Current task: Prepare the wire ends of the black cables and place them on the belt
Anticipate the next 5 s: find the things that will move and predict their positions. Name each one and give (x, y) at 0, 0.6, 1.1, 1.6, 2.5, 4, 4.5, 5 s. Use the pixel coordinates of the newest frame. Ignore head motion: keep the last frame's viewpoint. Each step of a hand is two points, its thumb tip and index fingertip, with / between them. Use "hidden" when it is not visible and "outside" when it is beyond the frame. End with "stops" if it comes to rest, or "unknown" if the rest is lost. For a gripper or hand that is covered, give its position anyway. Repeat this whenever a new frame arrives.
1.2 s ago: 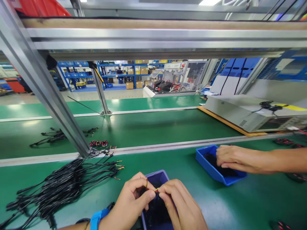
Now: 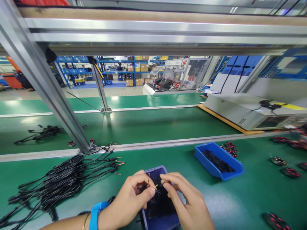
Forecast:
black cable with colored wire ends: (151, 187) (150, 188) (150, 187) (148, 194) (153, 202) stops
left hand: (159, 186)/(153, 193) (160, 188)/(154, 195) (159, 185)/(152, 191) (152, 177)/(154, 188) (162, 197)/(154, 202) (160, 193)/(156, 198) (160, 193)/(156, 199) (160, 196)/(156, 200)
right hand: (167, 181)/(159, 177) (165, 182)/(160, 179) (162, 189)/(154, 188) (162, 183)/(157, 183) (165, 182)/(160, 189) (164, 184)/(160, 187) (160, 186)/(156, 191) (165, 183)/(158, 177)

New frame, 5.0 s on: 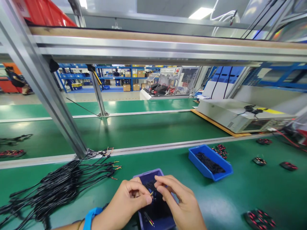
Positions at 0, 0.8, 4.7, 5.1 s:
black cable with colored wire ends: (147, 204) (149, 205) (85, 136) (85, 136)
left hand: (155, 196)/(152, 201) (156, 199)/(152, 204) outside/(120, 226) (91, 202)/(101, 199)
right hand: (159, 184)/(153, 178) (156, 186)/(152, 189) unknown

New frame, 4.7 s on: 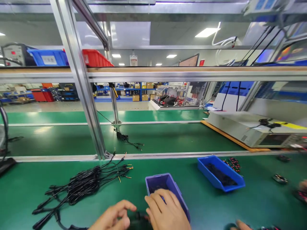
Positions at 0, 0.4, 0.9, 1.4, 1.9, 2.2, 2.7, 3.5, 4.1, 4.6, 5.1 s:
black cable with colored wire ends: hidden (116, 191) (139, 185) (154, 187) (155, 186) stops
left hand: (132, 218)/(137, 213) (118, 186)/(122, 188) (146, 179)/(145, 188) (162, 180)/(159, 189) (163, 184)/(159, 192) (164, 184)/(159, 191) (163, 185)/(159, 191) (163, 184)/(159, 192) (163, 185)/(161, 192) (163, 181)/(158, 192) (165, 184)/(160, 191)

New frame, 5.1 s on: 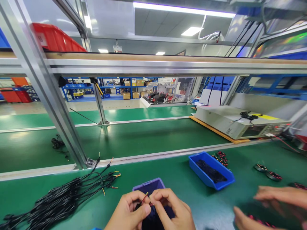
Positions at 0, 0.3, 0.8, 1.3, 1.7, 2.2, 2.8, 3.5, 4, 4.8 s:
black cable with colored wire ends: (144, 203) (137, 196) (142, 200) (141, 200) (141, 200) (141, 200) (142, 202) (146, 216) (147, 216) (149, 216)
left hand: (153, 200)/(148, 207) (148, 192)/(143, 202) (148, 195)/(143, 206) (149, 196)/(143, 205) (149, 196)/(143, 206) (150, 197)/(144, 206) (149, 203)/(140, 200) (149, 203)/(146, 208) (150, 204)/(146, 211) (149, 204)/(147, 212)
right hand: (157, 195)/(153, 197) (146, 203)/(144, 205) (159, 198)/(147, 191) (158, 198)/(152, 192) (158, 198)/(152, 194) (156, 199)/(150, 193) (152, 200)/(148, 194) (155, 211)/(150, 214) (157, 199)/(158, 208) (155, 198)/(159, 207)

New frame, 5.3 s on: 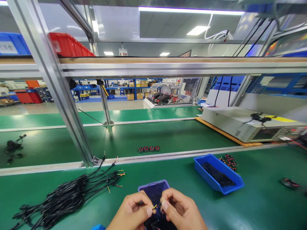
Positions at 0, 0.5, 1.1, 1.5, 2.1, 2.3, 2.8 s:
right hand: (159, 198)/(162, 208) (161, 200)/(161, 209) (163, 196)/(160, 203) (162, 197)/(158, 203) (159, 197)/(155, 202) (161, 196)/(155, 200) (162, 194)/(156, 202)

